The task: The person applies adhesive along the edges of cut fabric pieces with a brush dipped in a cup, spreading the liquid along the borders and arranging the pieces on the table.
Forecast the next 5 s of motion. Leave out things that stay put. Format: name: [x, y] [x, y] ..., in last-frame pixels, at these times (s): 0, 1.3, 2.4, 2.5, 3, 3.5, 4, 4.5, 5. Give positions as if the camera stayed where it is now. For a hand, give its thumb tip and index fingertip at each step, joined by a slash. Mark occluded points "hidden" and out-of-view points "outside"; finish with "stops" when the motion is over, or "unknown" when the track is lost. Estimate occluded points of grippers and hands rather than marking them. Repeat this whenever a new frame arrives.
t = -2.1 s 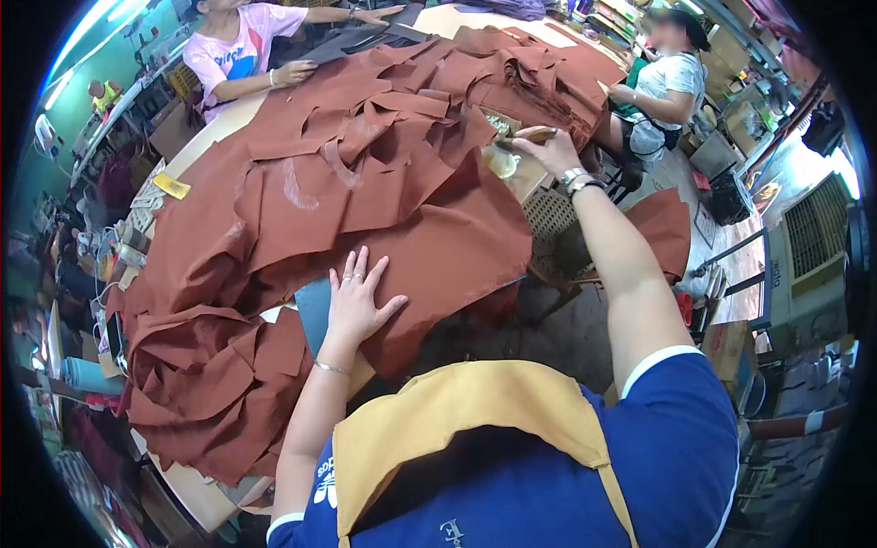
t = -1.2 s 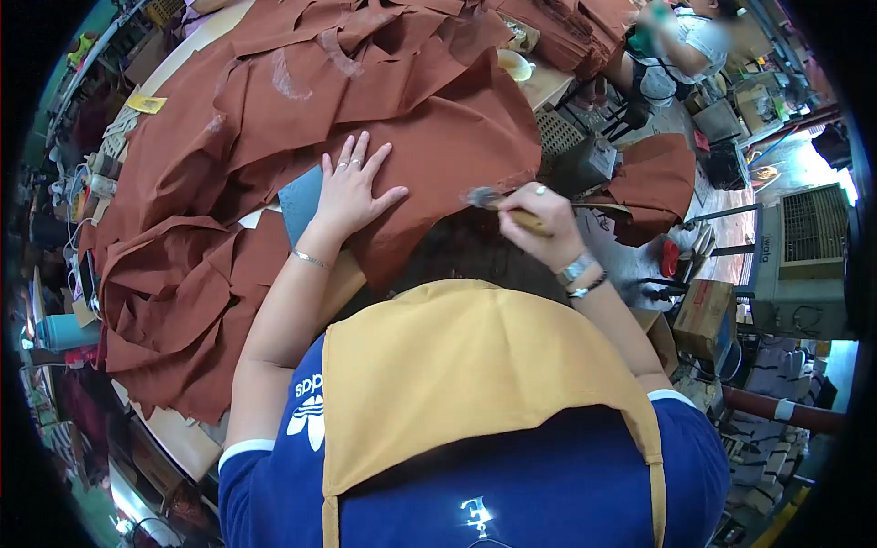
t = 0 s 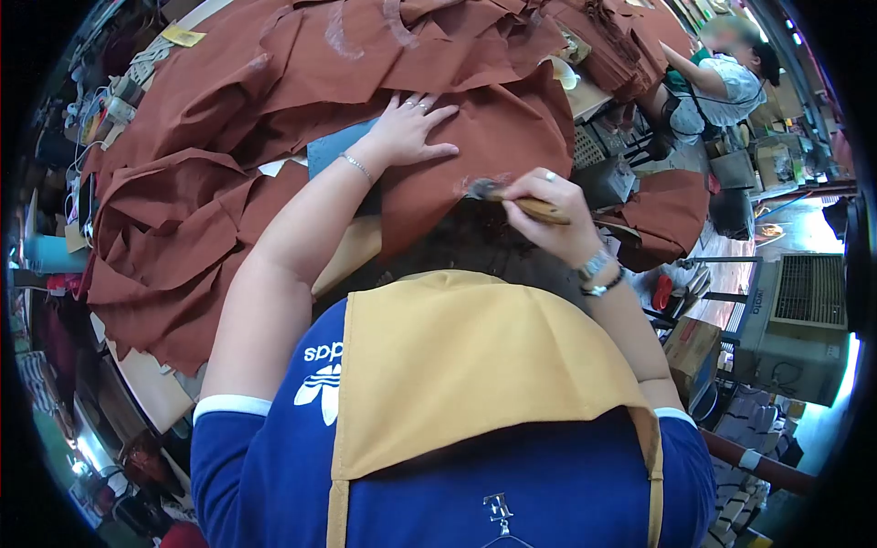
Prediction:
wooden-handled glue brush: [519, 201] [698, 225] [634, 136] [624, 127] [618, 107] [415, 97] [578, 39] [678, 107] [643, 138]
rust-brown fabric piece: [473, 148] [501, 27] outside stops
rust-brown fabric piece: hidden hidden hidden hidden [163, 252] [173, 238] [367, 144] [428, 166] [480, 99]
left hand: [453, 154]/[453, 106] outside [798, 461]/[798, 396] [785, 467]/[791, 414] [212, 248]/[211, 208] [312, 144]/[307, 133] [324, 199]/[317, 186] unknown
right hand: [511, 204]/[513, 197] [701, 225]/[700, 223] [628, 130]/[625, 126] [617, 120]/[613, 116] [613, 106]/[605, 98] [376, 184]/[403, 117] [550, 47]/[566, 35] [624, 116]/[669, 103] [625, 134]/[634, 135]

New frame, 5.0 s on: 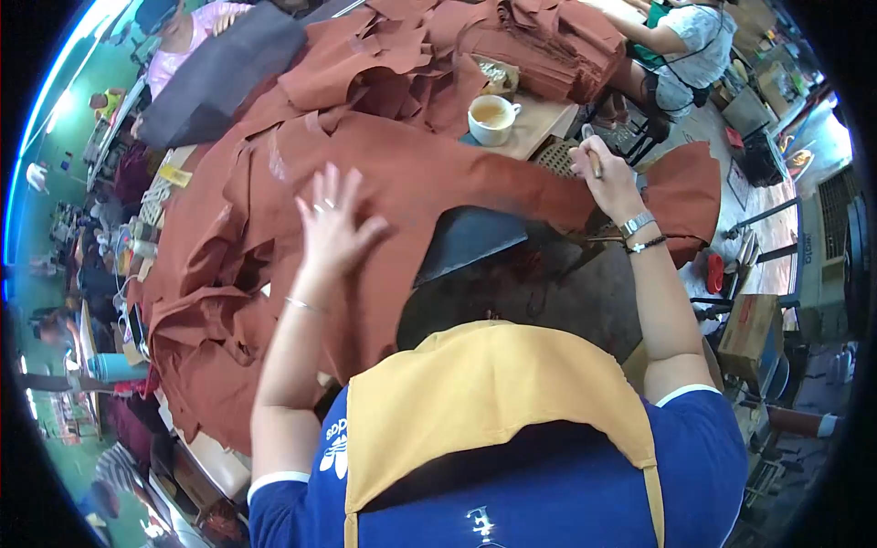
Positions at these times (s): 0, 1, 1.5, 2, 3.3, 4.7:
wooden-handled glue brush: [592, 152] [532, 122] [582, 222] [562, 234] [524, 260] [470, 288]
rust-brown fabric piece: [391, 199] hidden hidden hidden [444, 229] [415, 238]
right hand: [570, 157]/[582, 152] [533, 127]/[535, 115] [571, 222]/[571, 210] [553, 237]/[555, 229] [518, 268]/[520, 259] [465, 295]/[461, 282]

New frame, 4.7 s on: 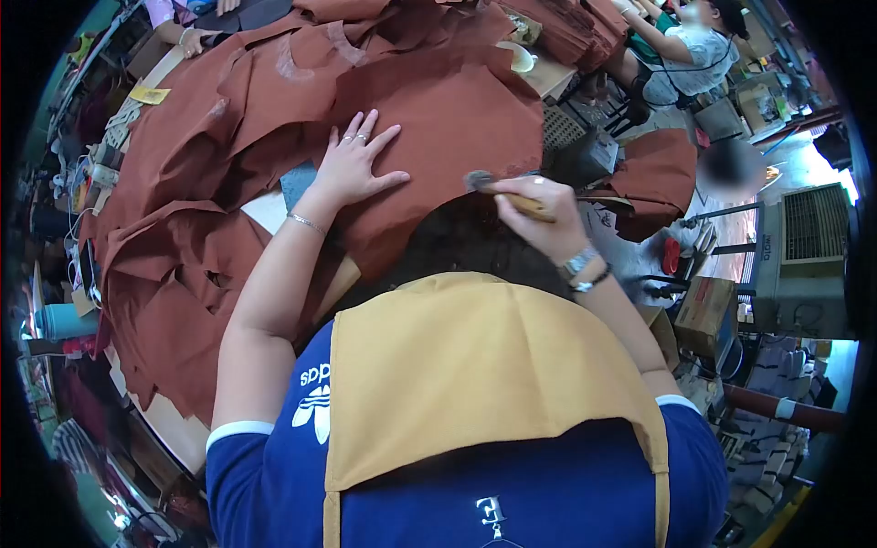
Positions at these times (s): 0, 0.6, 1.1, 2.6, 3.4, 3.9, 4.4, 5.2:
wooden-handled glue brush: [510, 196] [548, 37] [556, 76] [452, 201] [589, 155] [663, 176] [634, 156] [592, 95]
rust-brown fabric piece: [438, 151] [437, 138] hidden [438, 136] [426, 127] outside [307, 30] [303, 34]
left hand: [404, 180]/[393, 127] [396, 187]/[374, 135] unknown
right hand: [503, 203]/[501, 189] [536, 41]/[541, 37] [553, 83]/[554, 76] [446, 206]/[443, 197] [584, 158]/[585, 154] [656, 172]/[655, 168] [637, 153]/[634, 147] [573, 98]/[576, 97]

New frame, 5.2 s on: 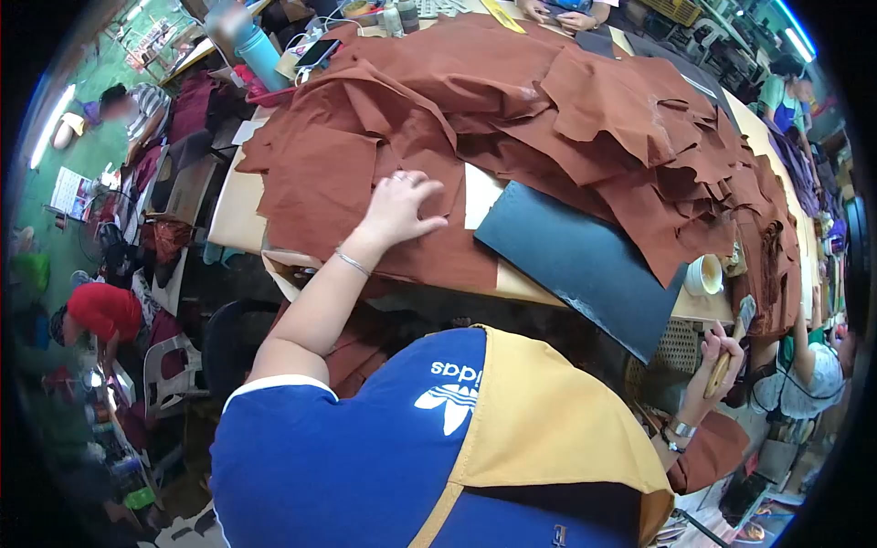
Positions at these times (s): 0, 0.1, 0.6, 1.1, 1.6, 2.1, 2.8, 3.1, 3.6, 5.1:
wooden-handled glue brush: [728, 349] [724, 349] [722, 360] [658, 306] [705, 354] [695, 360] [744, 316] [729, 284] [728, 315] [671, 397]
rust-brown fabric piece: [384, 212] [391, 210] [476, 169] [574, 229] [608, 251] [621, 282] [648, 308] [647, 308] [644, 303] [638, 312]
left hand: [441, 219]/[438, 187] [444, 215]/[441, 196] [596, 187]/[595, 181] [461, 186]/[464, 172] [518, 250]/[499, 190] [582, 286]/[604, 251] [585, 300]/[609, 249] [579, 302]/[602, 250] [587, 299]/[604, 247] [611, 289]/[640, 253]
right hand: [717, 340]/[719, 341] [712, 338]/[715, 339] [703, 348]/[711, 352] [626, 308]/[647, 301] [689, 348]/[699, 349] [665, 349]/[687, 351] [743, 310]/[742, 306] [722, 279]/[724, 281] [723, 313]/[726, 311] [666, 392]/[671, 388]

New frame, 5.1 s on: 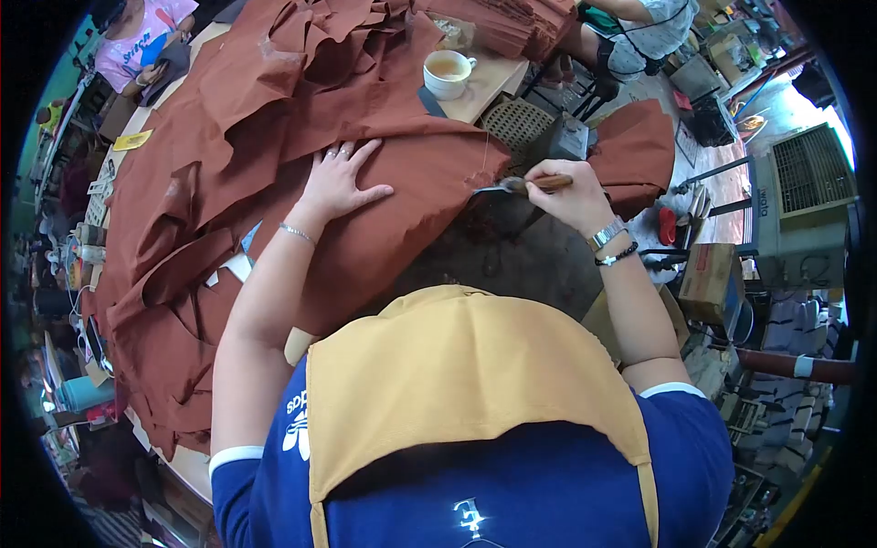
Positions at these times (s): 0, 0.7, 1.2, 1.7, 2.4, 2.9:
wooden-handled glue brush: [537, 184] [526, 189] [510, 195] [476, 220] [429, 242] [435, 241]
rust-brown fabric piece: [397, 199] [408, 184] [386, 182] [381, 190] [379, 193] [377, 186]
left hand: [388, 191]/[373, 139] [407, 160]/[405, 119] [360, 223]/[337, 173] [352, 215]/[331, 164] [354, 215]/[323, 165] [356, 205]/[329, 155]
right hand: [527, 187]/[527, 179] [517, 198]/[517, 190] [504, 201]/[502, 190] [470, 228]/[468, 215] [427, 253]/[423, 239] [424, 248]/[421, 236]

